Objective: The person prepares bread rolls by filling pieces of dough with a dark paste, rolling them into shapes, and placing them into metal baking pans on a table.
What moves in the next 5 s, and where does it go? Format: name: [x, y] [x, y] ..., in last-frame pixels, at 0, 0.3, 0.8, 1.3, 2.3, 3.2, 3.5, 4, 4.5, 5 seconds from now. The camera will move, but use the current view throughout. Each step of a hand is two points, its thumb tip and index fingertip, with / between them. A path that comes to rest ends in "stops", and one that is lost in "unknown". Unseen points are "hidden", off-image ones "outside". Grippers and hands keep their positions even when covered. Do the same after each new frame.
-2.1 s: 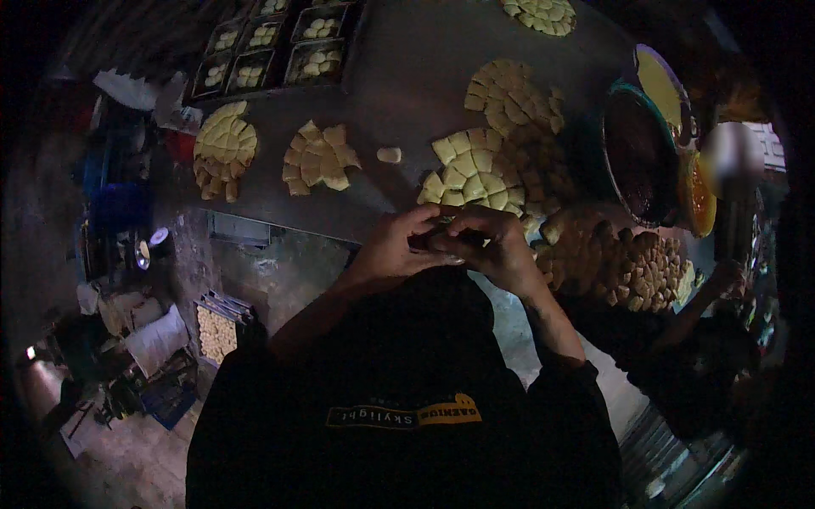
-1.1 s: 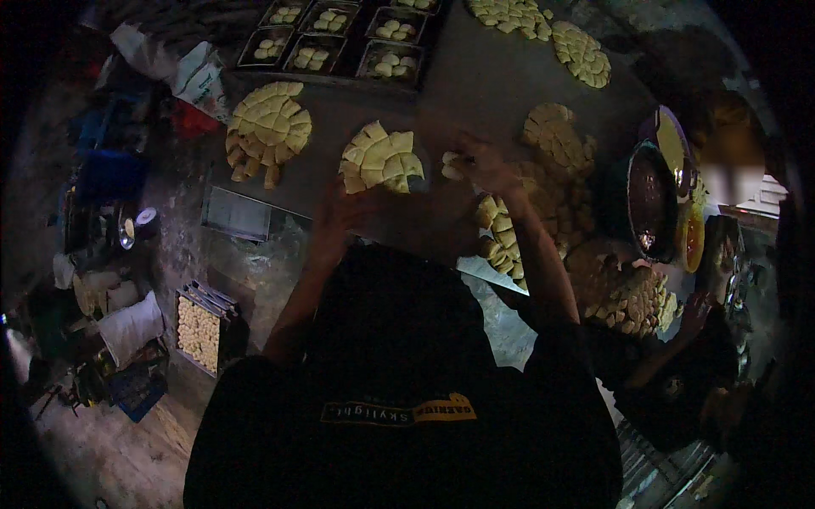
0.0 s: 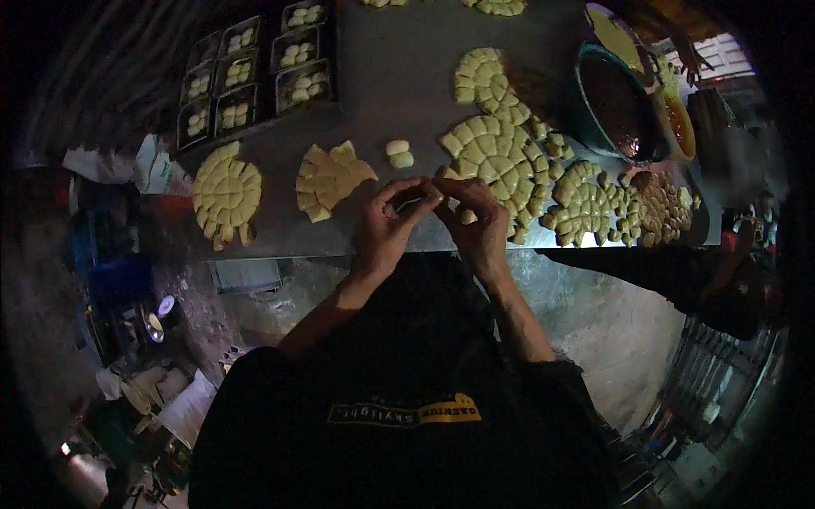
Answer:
dough roll with dark filling: [430, 192] [505, 190] [547, 236] [600, 124] [416, 173] [469, 201] [487, 203] [438, 232] [423, 149] hidden
left hand: [427, 197]/[425, 181] [504, 199]/[500, 165] [574, 267]/[577, 199] [500, 196]/[455, 142] [410, 192]/[408, 167] [459, 193]/[462, 187] [477, 191]/[486, 183] [444, 227]/[447, 214] [371, 201]/[354, 178] [344, 215]/[336, 205]
right hand: [437, 211]/[439, 185] [503, 198]/[516, 172] [556, 231]/[539, 230] [600, 129]/[593, 118] [442, 182]/[419, 153] [497, 213]/[487, 184] [504, 211]/[496, 192] [467, 240]/[447, 217] [424, 156]/[413, 142] [355, 158]/[345, 142]

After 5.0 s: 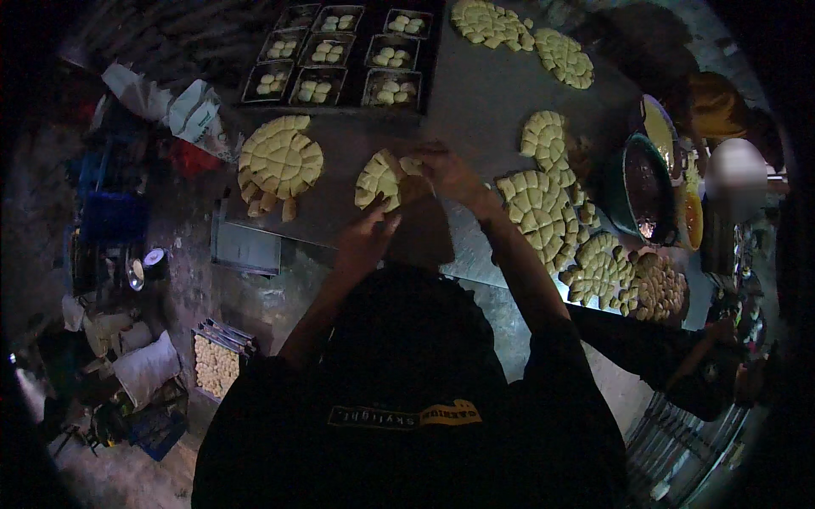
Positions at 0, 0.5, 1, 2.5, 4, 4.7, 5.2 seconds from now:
dough roll with orange filling: [411, 165] [423, 164] [518, 196] [688, 220] [480, 216] [516, 255] [531, 261]
left hand: [396, 222]/[387, 211] [436, 210]/[428, 182] [493, 207]/[498, 192] [597, 267]/[574, 199] [464, 221]/[469, 205] [514, 254]/[514, 241] [524, 249]/[526, 250]
right hand: [419, 173]/[413, 156] [423, 164]/[414, 150] [517, 208]/[529, 182] [687, 218]/[686, 213] [496, 220]/[501, 194] [527, 264]/[533, 255] [543, 269]/[543, 247]

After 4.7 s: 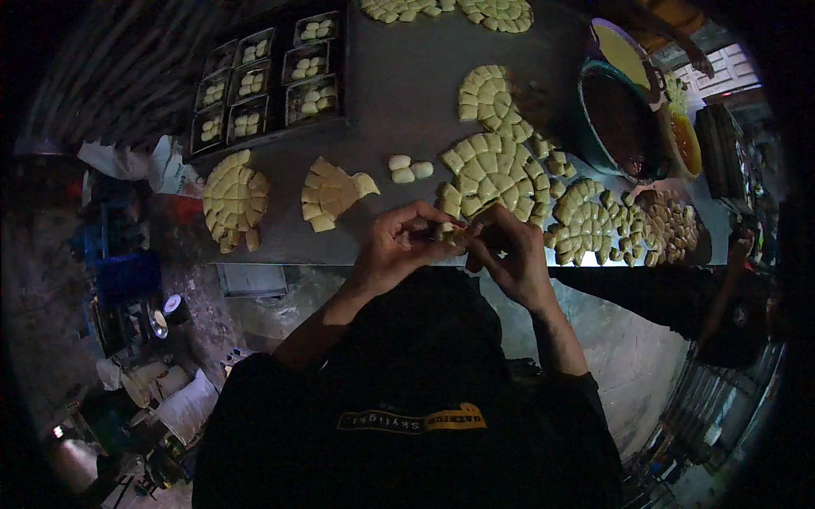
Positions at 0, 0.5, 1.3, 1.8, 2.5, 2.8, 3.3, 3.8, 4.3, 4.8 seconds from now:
pale dough roll: [399, 163] [399, 163] [399, 163] [399, 163] [319, 146] [214, 47] [233, 63] hidden hidden hidden
pale dough roll: [402, 176] [402, 176] [402, 176] [402, 176] [334, 158] [215, 53] hidden hidden hidden hidden
dough roll with dark filling: [422, 169] [422, 169] [422, 169] [422, 169] [343, 148] hidden hidden hidden hidden hidden
dough roll with orange filling: [452, 235] [481, 235] [426, 240] [420, 156] [324, 136] [217, 42] hidden hidden hidden hidden
left hand: [448, 235]/[447, 220] [469, 224]/[476, 224] [415, 235]/[404, 210] [334, 232]/[330, 211] [267, 237]/[266, 223] [240, 276]/[241, 263] [241, 298]/[244, 286] [253, 122]/[263, 133] [321, 52]/[328, 59] [505, 224]/[517, 235]
right hand: [469, 242]/[474, 230] [496, 242]/[488, 217] [450, 243]/[426, 227] [420, 165]/[409, 150] [326, 133]/[317, 133] [218, 56]/[218, 38] [229, 53]/[231, 39] [397, 149]/[397, 148] [339, 215]/[331, 218] [354, 236]/[352, 235]

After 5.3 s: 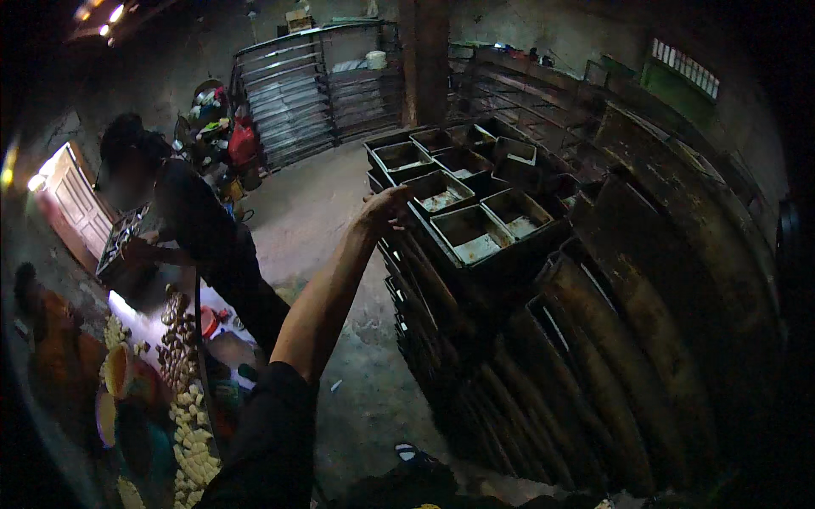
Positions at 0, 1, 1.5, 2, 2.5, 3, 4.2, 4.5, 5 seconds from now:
large tray of empty metal baking pans: [469, 191] [491, 152] [455, 164] outside outside outside outside stops
dough roll with dark filling: hidden hidden hidden hidden hidden hidden [371, 426] [377, 335] [330, 217]
left hand: [408, 189]/[405, 198] [440, 251]/[447, 260] [431, 322]/[452, 322] outside outside outside [396, 415]/[381, 425] [390, 393]/[375, 401] [343, 208]/[322, 221]
right hand: [461, 449]/[460, 454] [515, 365]/[515, 368] [500, 315]/[499, 320] [456, 295]/[455, 302] [427, 269]/[426, 282] [416, 246]/[418, 255] [382, 401]/[355, 426] [385, 330]/[373, 340] [346, 215]/[324, 210]

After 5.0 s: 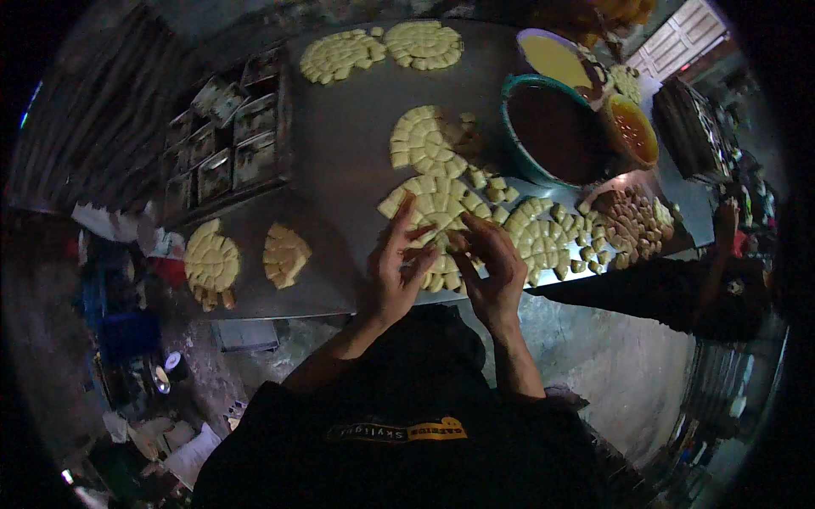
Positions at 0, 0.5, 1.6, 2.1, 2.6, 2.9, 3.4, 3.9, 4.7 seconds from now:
dough roll with dark filling: [442, 238] [445, 317] [482, 160] [344, 243] [361, 284] [385, 270] [396, 273] [348, 296] [336, 256]
left hand: [439, 253]/[439, 228] [491, 316]/[496, 257] [375, 264]/[386, 244] [324, 263]/[329, 255] [343, 268]/[350, 258] [369, 274]/[368, 263] [381, 272]/[387, 253] [346, 278]/[354, 266] [266, 283]/[254, 262]
right hand: [451, 257]/[455, 232] [473, 303]/[457, 299] [483, 154]/[480, 154] [346, 257]/[335, 235] [364, 292]/[350, 276] [387, 273]/[384, 259] [402, 279]/[389, 264] [373, 320]/[345, 302] [306, 292]/[294, 265]

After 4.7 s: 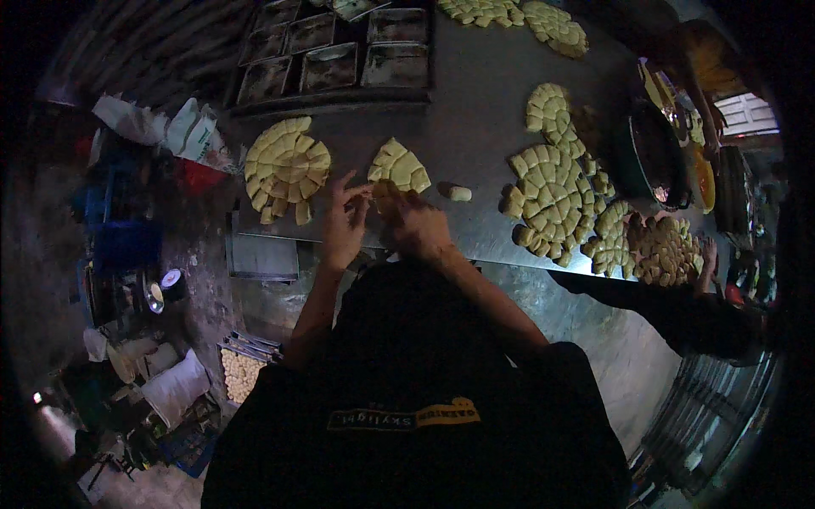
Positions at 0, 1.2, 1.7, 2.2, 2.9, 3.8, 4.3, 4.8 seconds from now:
dough piece with dark filling: [386, 195] [569, 267] [651, 175] [643, 173] [514, 187] [514, 223] [534, 219] [475, 247]
left hand: [366, 202]/[359, 175] [592, 292]/[594, 258] [624, 237]/[594, 159] [550, 210]/[513, 163] [498, 198]/[497, 183] [504, 228]/[507, 212] [527, 214]/[531, 200] [475, 232]/[473, 217]
right hand: [400, 224]/[395, 191] [572, 267]/[569, 253] [649, 182]/[643, 171] [646, 177]/[638, 165] [535, 194]/[530, 178] [527, 229]/[527, 212] [548, 231]/[545, 218] [511, 261]/[489, 242]

